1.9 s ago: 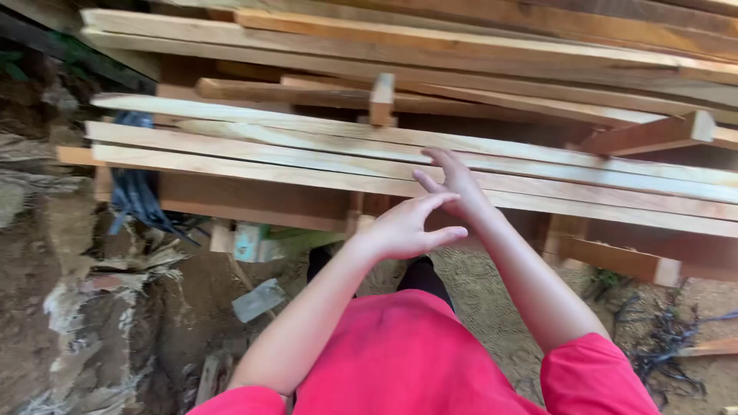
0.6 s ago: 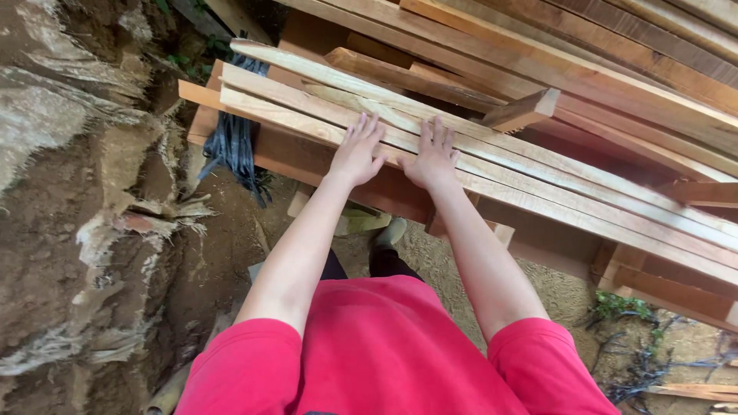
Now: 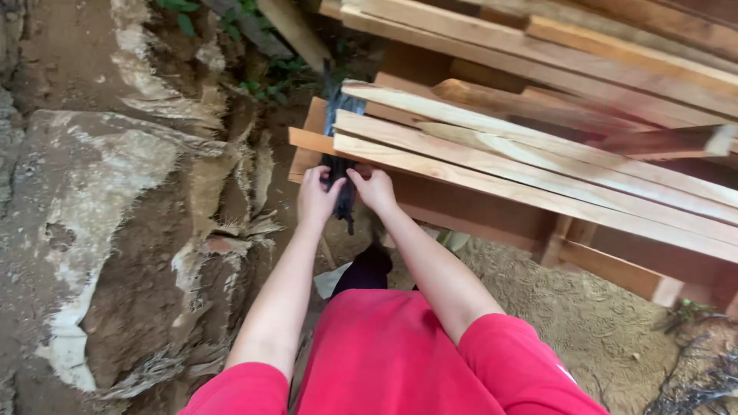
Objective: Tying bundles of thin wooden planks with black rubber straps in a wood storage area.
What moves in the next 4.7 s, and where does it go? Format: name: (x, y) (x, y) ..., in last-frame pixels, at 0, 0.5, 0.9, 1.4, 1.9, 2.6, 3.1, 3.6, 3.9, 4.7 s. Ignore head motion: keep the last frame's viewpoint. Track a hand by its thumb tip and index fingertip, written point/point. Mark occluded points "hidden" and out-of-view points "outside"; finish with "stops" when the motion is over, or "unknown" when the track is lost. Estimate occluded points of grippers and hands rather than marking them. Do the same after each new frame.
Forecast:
black rubber strap: hidden (374, 205) (408, 220) (484, 237) (581, 235) (673, 225) (622, 177) (613, 191) (615, 191) (611, 199)
left hand: (344, 182)/(329, 172) (345, 177)/(329, 177) (343, 180)/(327, 174) (357, 193)/(345, 189) (531, 195)/(540, 195) (677, 229)/(658, 237) (612, 208)/(587, 175) (578, 196)/(563, 165) (579, 196)/(563, 165) (574, 204)/(550, 172)
right hand: (345, 172)/(357, 172) (366, 182)/(370, 178) (394, 186)/(396, 188) (490, 245)/(484, 241) (644, 257)/(627, 252) (700, 230)/(697, 198) (624, 177)/(615, 176) (614, 192)/(616, 187) (614, 192)/(618, 189) (612, 200)/(619, 200)

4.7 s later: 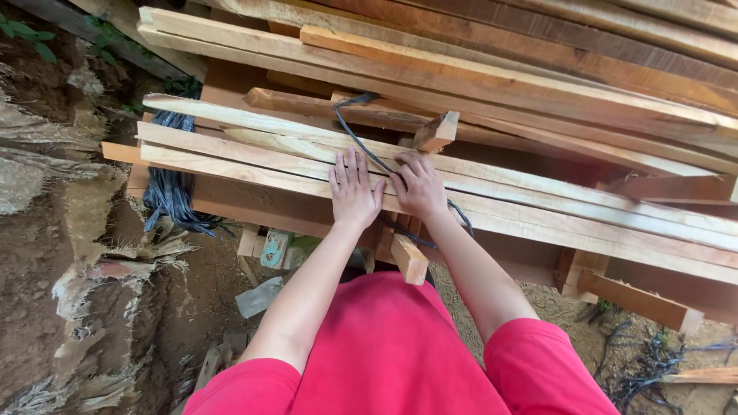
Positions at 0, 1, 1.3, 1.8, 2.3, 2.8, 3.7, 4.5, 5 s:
black rubber strap: (390, 172) (396, 163) (379, 157) (358, 131) (350, 128) (359, 121) (333, 115) stops
left hand: (386, 181)/(361, 153) (391, 181)/(366, 152) (386, 189)/(371, 161) (278, 183)/(297, 196) (285, 180)/(306, 181) (291, 180)/(310, 180) (301, 182)/(318, 180) (309, 184)/(323, 181) (314, 186)/(326, 183)
right hand: (389, 172)/(398, 172) (396, 165)/(402, 164) (388, 162)/(378, 152) (364, 127)/(360, 133) (352, 129)/(350, 120) (364, 122)/(362, 117) (333, 97)/(364, 129) (339, 104)/(354, 140) (326, 104)/(356, 129)

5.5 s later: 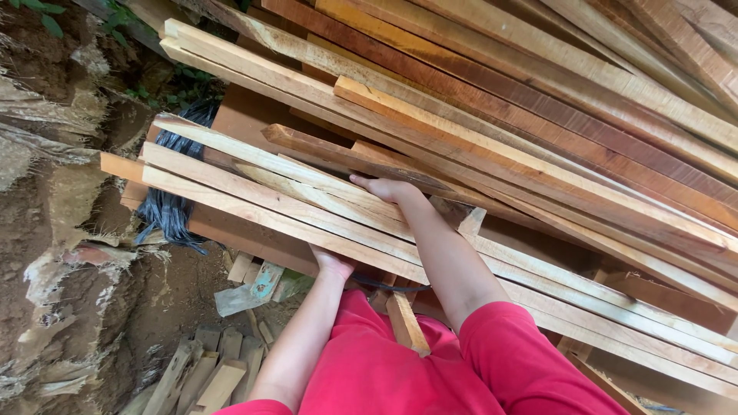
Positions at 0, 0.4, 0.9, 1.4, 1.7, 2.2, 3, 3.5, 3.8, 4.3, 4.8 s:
black rubber strap: (375, 285) (386, 282) (384, 298) (392, 266) (399, 196) (381, 244) (383, 229) (383, 219) (386, 217) (386, 210) (377, 207)
left hand: (323, 227)/(334, 222) (329, 253)/(335, 250) (345, 279)/(355, 287) (345, 282)/(350, 297) (367, 291)/(358, 306) (394, 207)/(381, 230) (391, 198)/(396, 192) (393, 204)/(392, 198) (392, 207)/(391, 199) (392, 213)/(390, 210) (382, 205)/(380, 207)
right hand: (349, 179)/(370, 189) (373, 185)/(379, 193) (416, 295)/(421, 256) (429, 266)/(426, 260) (402, 201)/(391, 204) (383, 232)/(382, 236) (390, 200)/(393, 220) (393, 191)/(398, 184) (403, 209)/(390, 194) (400, 206)/(386, 202) (391, 197)/(377, 194)

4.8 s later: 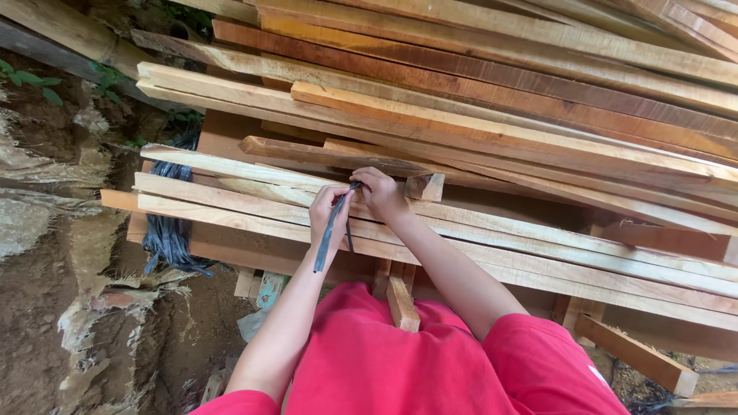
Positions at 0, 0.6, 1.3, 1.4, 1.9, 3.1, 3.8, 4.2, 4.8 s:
right hand: (364, 184)/(350, 182) (360, 197)/(354, 187) (361, 196)/(362, 185) (359, 196)/(357, 182) (370, 197)/(359, 187) (364, 195)/(352, 194) (371, 195)/(368, 183) (373, 193)/(368, 188) (368, 200)/(364, 200)

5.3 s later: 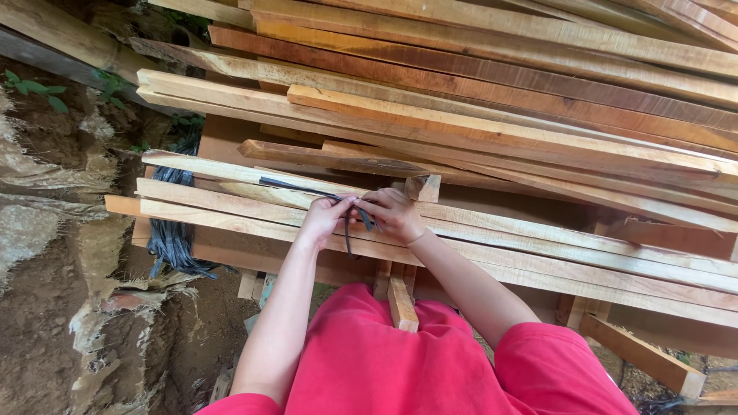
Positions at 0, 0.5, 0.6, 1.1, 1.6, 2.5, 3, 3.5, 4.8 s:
black rubber strap: (353, 209) (355, 205) (355, 207) (360, 206) (366, 200) (361, 197) (364, 194) (361, 203) (369, 214)
left hand: (352, 200)/(355, 197) (348, 203)/(350, 203) (351, 216)/(351, 206) (339, 207)/(356, 215) (366, 210)/(371, 206) (336, 157)/(351, 187) (366, 200)/(360, 187) (366, 199)/(371, 198) (369, 215)/(369, 219)
right hand: (367, 206)/(359, 204) (368, 182)/(361, 179) (362, 177)/(359, 178) (365, 171)/(363, 174) (372, 167)/(368, 169) (366, 168)/(368, 181) (363, 164)/(361, 182) (358, 161)/(355, 179) (366, 170)/(370, 182)

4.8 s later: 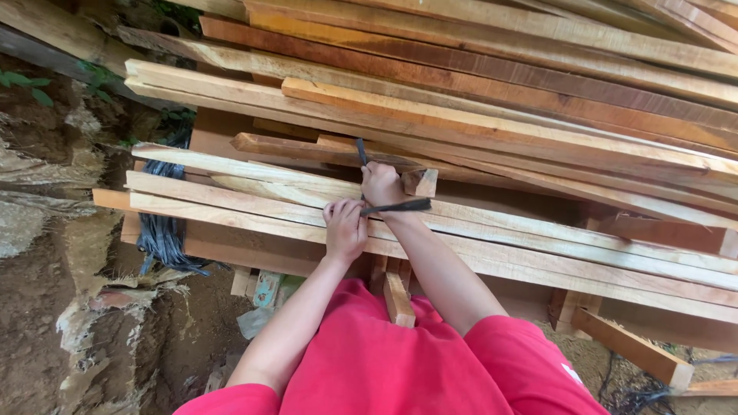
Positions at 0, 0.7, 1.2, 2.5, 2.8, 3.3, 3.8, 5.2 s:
black rubber strap: (367, 210) (364, 191) (372, 208) (368, 199) (360, 197) (363, 205) (357, 208) (358, 178)
left hand: (367, 211)/(367, 216) (356, 159)/(362, 186) (374, 211)/(377, 219) (383, 213)/(379, 217) (335, 181)/(343, 201) (370, 209)/(374, 226) (372, 214)/(347, 192) (358, 154)/(361, 175)
right hand: (364, 166)/(368, 177) (368, 161)/(361, 173) (361, 160)/(362, 170) (357, 164)/(354, 175) (357, 161)/(354, 172) (355, 161)/(351, 170) (357, 159)/(354, 172) (363, 154)/(360, 166)

